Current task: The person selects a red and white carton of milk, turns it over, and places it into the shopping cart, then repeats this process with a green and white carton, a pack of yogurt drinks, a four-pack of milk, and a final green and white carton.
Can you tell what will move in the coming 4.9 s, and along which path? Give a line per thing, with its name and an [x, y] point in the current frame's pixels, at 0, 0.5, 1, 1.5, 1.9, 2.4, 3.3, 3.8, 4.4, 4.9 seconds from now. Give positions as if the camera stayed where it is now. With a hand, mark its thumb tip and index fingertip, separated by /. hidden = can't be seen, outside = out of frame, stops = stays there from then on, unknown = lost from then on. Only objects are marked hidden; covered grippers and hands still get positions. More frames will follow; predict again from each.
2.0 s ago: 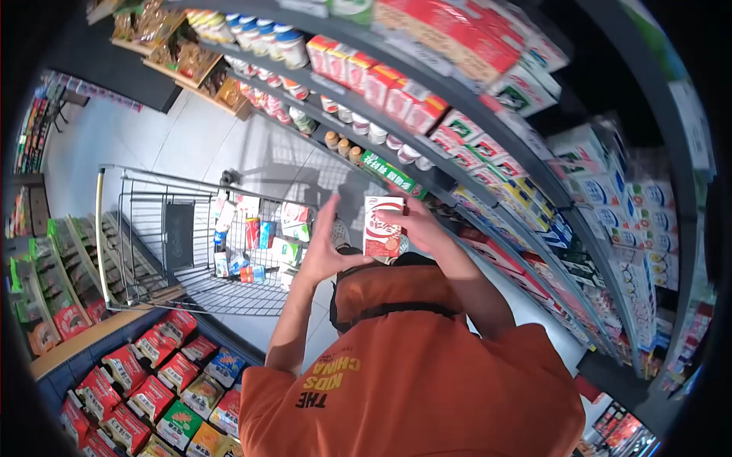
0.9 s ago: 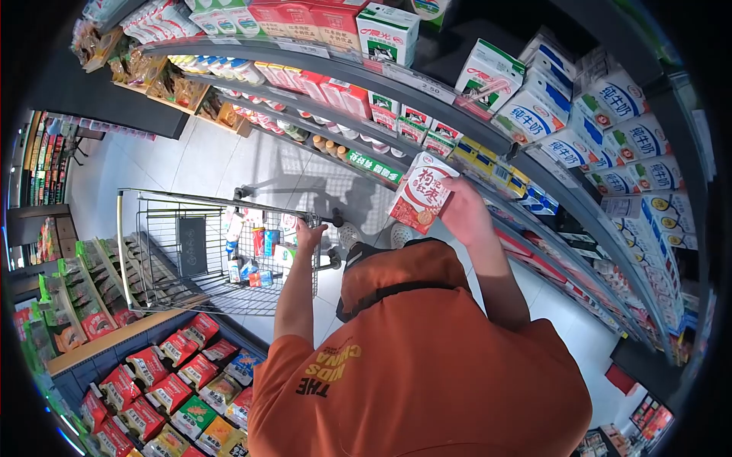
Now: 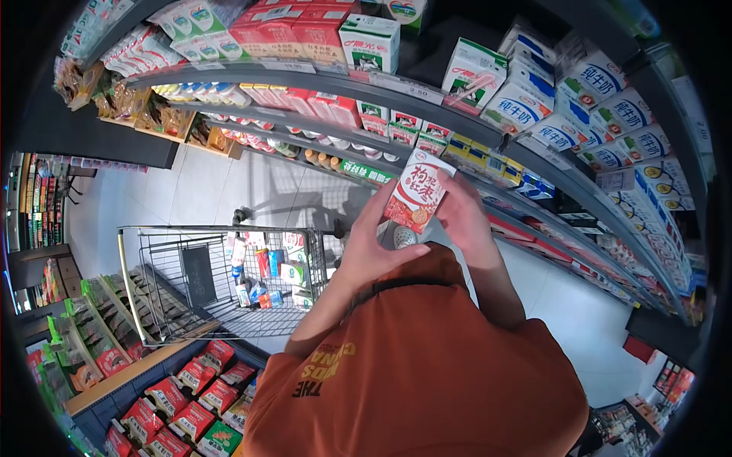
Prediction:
wire shopping cart: [224, 280] [224, 280] [224, 280] [224, 280] [233, 281] [226, 284] [270, 283] [308, 294] [326, 305] [313, 302]
red and white milk carton: [419, 192] [407, 199] [419, 215] [432, 216] [445, 225] [434, 247] [561, 286] [684, 253] [683, 238] [683, 231]
left hand: [422, 243]/[392, 183] [408, 236]/[385, 185] [413, 247]/[400, 201] [434, 238]/[415, 199] [327, 235]/[300, 234] [322, 237]/[316, 237] [345, 239]/[344, 239] [374, 240]/[368, 243] [398, 249]/[399, 246] [401, 251]/[386, 247]
right hand: [444, 172]/[427, 162] [427, 184]/[419, 168] [431, 206]/[425, 194] [444, 212]/[440, 199] [461, 219]/[458, 209] [450, 246]/[448, 232] [573, 291]/[579, 265] [696, 261]/[699, 245] [692, 243]/[696, 226] [681, 274]/[695, 265]

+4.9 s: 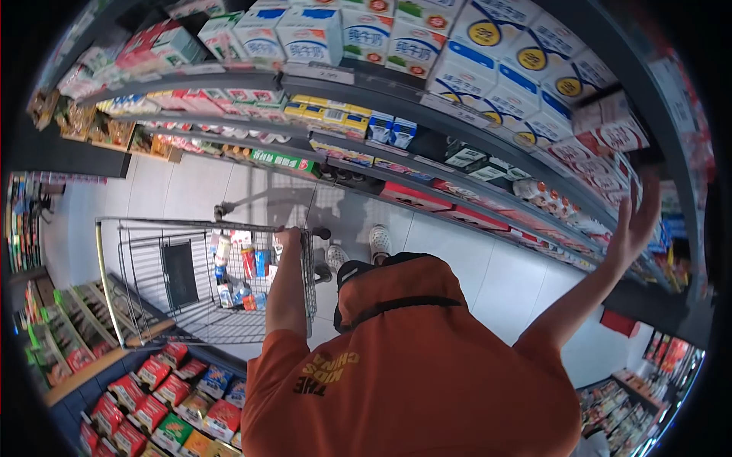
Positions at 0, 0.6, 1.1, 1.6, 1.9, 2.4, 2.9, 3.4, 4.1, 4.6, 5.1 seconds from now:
wire shopping cart: [208, 276] [211, 263] [206, 243] [208, 237] [212, 236] [216, 239] [226, 235] [228, 240] [219, 248] [215, 244] [222, 233]
red and white milk carton: [287, 237] [287, 237] [287, 237] [287, 237] [287, 237] [287, 237] [287, 237] [287, 237] [287, 237] [287, 237] [260, 199]
left hand: [295, 227]/[283, 225] [313, 226]/[296, 224] [327, 227]/[298, 220] [317, 260]/[315, 246] [319, 257]/[315, 241] [323, 245]/[320, 230] [341, 234]/[338, 219] [348, 236]/[347, 221] [337, 246]/[336, 229] [331, 240]/[330, 223] [319, 209]/[319, 212]
right hand: [629, 194]/[653, 178] [503, 241]/[496, 215] [481, 248]/[473, 221] [476, 234]/[469, 212] [479, 227]/[470, 207] [474, 225]/[463, 206] [466, 229]/[454, 208] [455, 228]/[441, 209] [417, 227]/[401, 212] [351, 208]/[339, 199] [357, 218]/[348, 206]

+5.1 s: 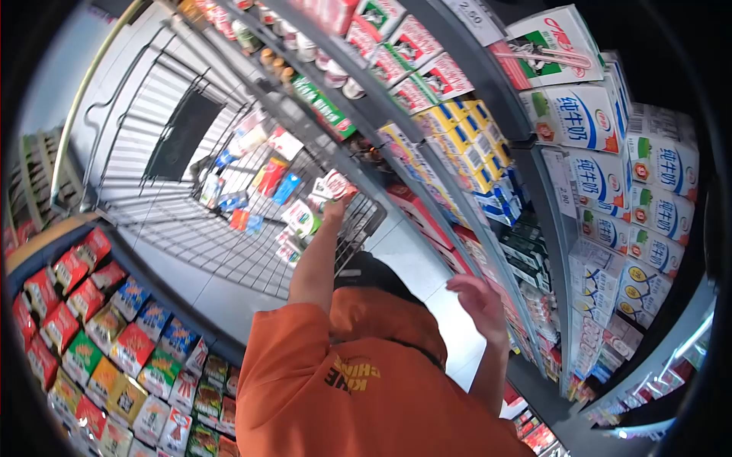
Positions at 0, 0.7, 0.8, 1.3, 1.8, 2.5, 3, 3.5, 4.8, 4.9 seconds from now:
red and white milk carton: [336, 186] [341, 186] [340, 187] [324, 203] [526, 344] [568, 368] [563, 360] [559, 355] [569, 361] [588, 374]
left hand: [351, 196]/[345, 194] [353, 186]/[347, 189] [351, 188]/[348, 191] [311, 209]/[304, 201] [489, 336]/[492, 314] [559, 334]/[555, 324] [550, 327]/[547, 320] [548, 327]/[543, 316] [559, 344]/[555, 332] [561, 348]/[556, 335]
right hand: [459, 297]/[455, 280] [471, 312]/[470, 298] [469, 311]/[469, 297] [462, 304]/[459, 290] [507, 333]/[512, 309] [556, 362]/[567, 341] [554, 362]/[568, 340] [557, 361]/[565, 338] [569, 375]/[585, 358] [579, 381]/[595, 367]

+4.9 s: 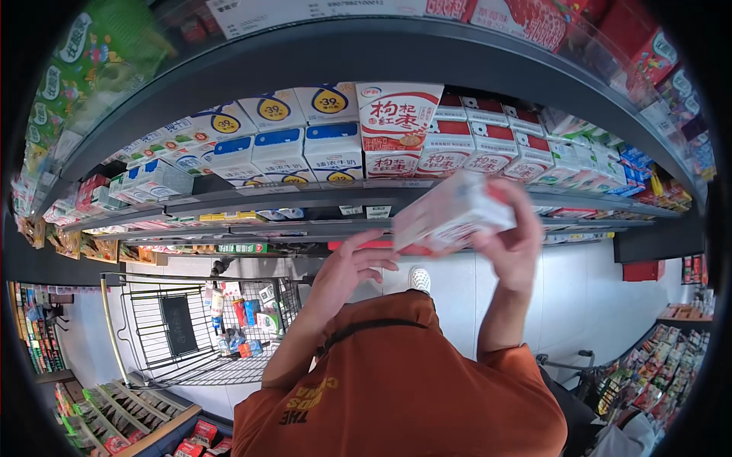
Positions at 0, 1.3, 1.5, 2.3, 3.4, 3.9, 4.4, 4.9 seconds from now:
red and white milk carton: [453, 215] [466, 115] stops
green and white milk carton: [269, 324] [269, 324] [269, 324] [268, 322] [311, 298] [360, 291] [390, 290] [410, 296]
left hand: [346, 247]/[378, 233] [344, 274]/[351, 259] [332, 282]/[333, 268] [288, 313]/[271, 308] [329, 340]/[322, 318] [370, 319]/[331, 292] [394, 315]/[363, 286] [421, 323]/[382, 290]
right hand: [475, 240]/[492, 181] [510, 128]/[540, 92] [527, 181]/[538, 158] [258, 281]/[255, 281] [310, 312]/[291, 270] [370, 301]/[356, 256] [404, 297]/[396, 254] [431, 301]/[420, 260]

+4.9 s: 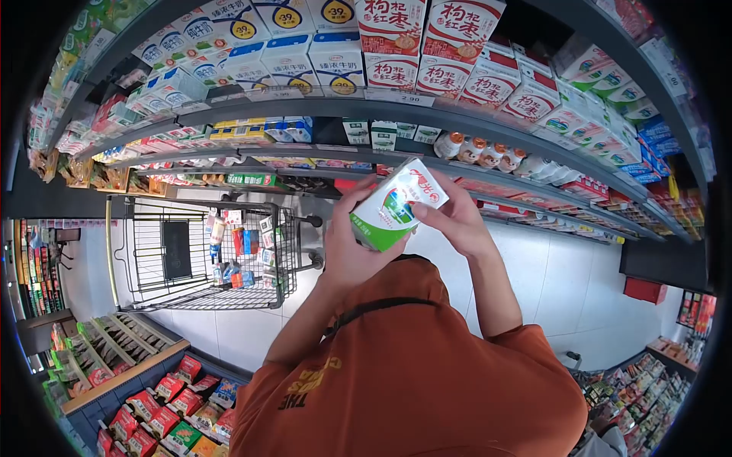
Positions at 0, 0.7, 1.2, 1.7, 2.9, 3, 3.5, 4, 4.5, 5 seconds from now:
green and white milk carton: [397, 206] [429, 188] [632, 132] [603, 93] hidden hidden hidden hidden hidden [596, 88]
green and white milk carton: [277, 277] [277, 277] [277, 277] [277, 277] [277, 277] [277, 277] [277, 277] [273, 273] [258, 268] [293, 204]
left hand: [404, 237]/[365, 187] [412, 233]/[381, 174] [381, 233]/[376, 207] [373, 232]/[370, 213] [276, 241]/[272, 234] [269, 251]/[265, 248] [289, 273]/[281, 272] [284, 269]/[280, 270] [252, 259]/[253, 262] [296, 244]/[288, 222]
right hand: [415, 208]/[411, 169] [443, 197]/[447, 153] [642, 149]/[651, 128] [619, 98]/[620, 75] [345, 163]/[342, 155] [317, 165]/[316, 160] [283, 184]/[286, 177] [291, 188]/[292, 181] [303, 207]/[302, 197] [283, 215]/[285, 201]

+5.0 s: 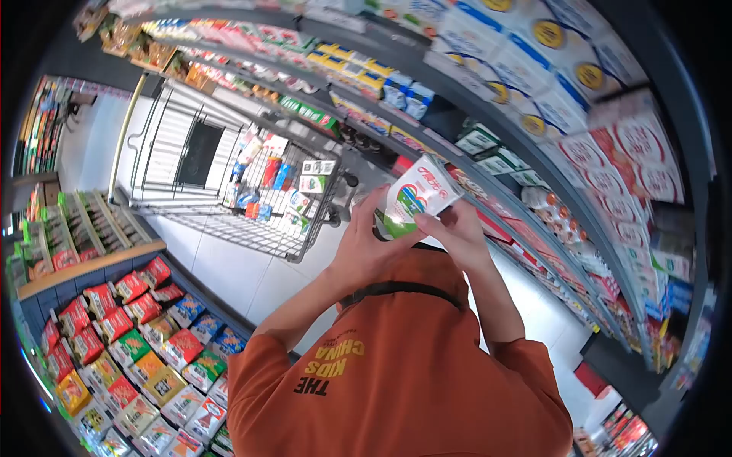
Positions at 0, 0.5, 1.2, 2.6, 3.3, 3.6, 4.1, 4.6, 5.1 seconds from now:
green and white milk carton: [416, 199] [539, 263] [674, 298] hidden hidden hidden hidden hidden [675, 278]
green and white milk carton: [290, 229] [290, 229] [290, 229] [290, 229] [291, 215] [294, 217] [273, 176] [431, 186] [573, 273]
left hand: [403, 244]/[418, 224] [516, 290]/[543, 240] [515, 285]/[526, 267] [385, 223]/[384, 206] [306, 214]/[284, 212] [307, 214]/[282, 217] [288, 193]/[266, 175] [429, 226]/[413, 163] [548, 292]/[575, 254]
right hand: [419, 217]/[418, 196] [544, 288]/[554, 248] [673, 301]/[679, 292] [593, 230]/[595, 214] [434, 161]/[436, 156] [423, 162]/[423, 154] [308, 179]/[310, 164] [442, 196]/[442, 164] [564, 286]/[576, 255]

